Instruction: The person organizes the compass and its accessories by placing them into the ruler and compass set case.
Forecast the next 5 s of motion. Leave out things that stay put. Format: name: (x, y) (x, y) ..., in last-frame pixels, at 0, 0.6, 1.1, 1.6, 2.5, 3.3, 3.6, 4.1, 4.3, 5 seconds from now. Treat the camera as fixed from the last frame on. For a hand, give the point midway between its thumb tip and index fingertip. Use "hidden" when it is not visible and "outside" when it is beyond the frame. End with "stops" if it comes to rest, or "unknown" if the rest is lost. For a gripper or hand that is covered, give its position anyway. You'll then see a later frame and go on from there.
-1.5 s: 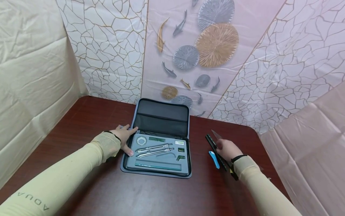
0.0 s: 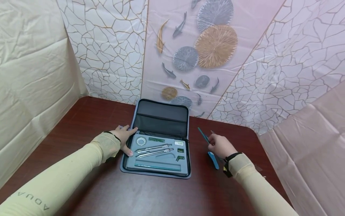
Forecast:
green pencil: (212, 146) (167, 157) (158, 165) stops
right hand: (211, 143) (172, 158) (162, 164) (159, 165) (159, 166) (206, 141) (217, 144) (219, 147) stops

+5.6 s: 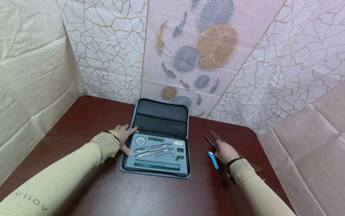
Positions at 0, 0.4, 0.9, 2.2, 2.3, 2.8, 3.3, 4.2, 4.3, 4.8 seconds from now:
green pencil: (217, 151) (215, 145) (186, 149) (156, 163) stops
right hand: (219, 149) (215, 143) (186, 148) (160, 162) (160, 162) (159, 164) (161, 165) (166, 165) (169, 165) (166, 165)

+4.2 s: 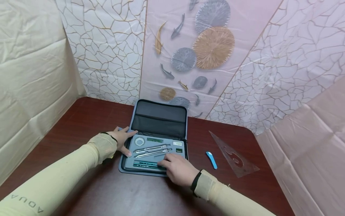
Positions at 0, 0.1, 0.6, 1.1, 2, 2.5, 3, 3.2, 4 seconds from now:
small blue utility knife: (212, 160) (212, 160) (212, 160) (212, 160) (214, 161) (214, 161) (190, 153) (180, 153) (163, 155)
right hand: (165, 165) (168, 165) (165, 165) (183, 157) (213, 152) (211, 153) (192, 147) (183, 146) (168, 155)

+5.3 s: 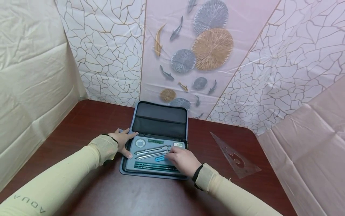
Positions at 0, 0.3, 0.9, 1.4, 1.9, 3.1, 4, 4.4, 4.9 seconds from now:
small blue utility knife: (163, 158) (164, 157) (164, 158) (164, 158) (169, 157) (169, 164) stops
blue-grey zippered compass set case: (158, 142) (158, 142) (158, 142) (158, 142) (158, 142) (159, 142) (160, 151) stops
right hand: (170, 158) (170, 158) (171, 158) (171, 157) (171, 155) (191, 142) (211, 152) (238, 153) (240, 156)

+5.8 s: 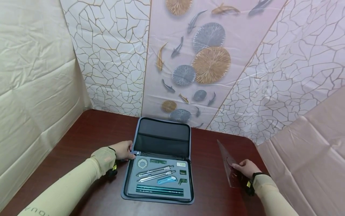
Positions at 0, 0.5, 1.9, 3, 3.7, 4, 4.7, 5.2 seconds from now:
clear plastic set square: (232, 169) (234, 170) (232, 173) (228, 174) (229, 171) (227, 164) (187, 149) (178, 150)
right hand: (239, 168) (245, 180) (234, 158) (227, 152) (228, 144) (219, 137) (167, 143) (170, 140)

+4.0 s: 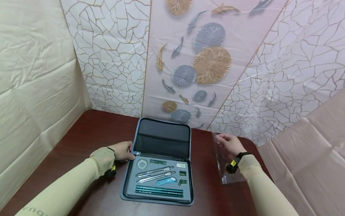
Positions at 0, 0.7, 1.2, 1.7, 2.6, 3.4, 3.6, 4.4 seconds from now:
clear plastic set square: (227, 165) (187, 150) (178, 151) (178, 152) (177, 123) (173, 130) stops
right hand: (220, 137) (167, 143) (170, 141) (200, 143) (202, 123) (195, 126) (194, 127) (196, 122)

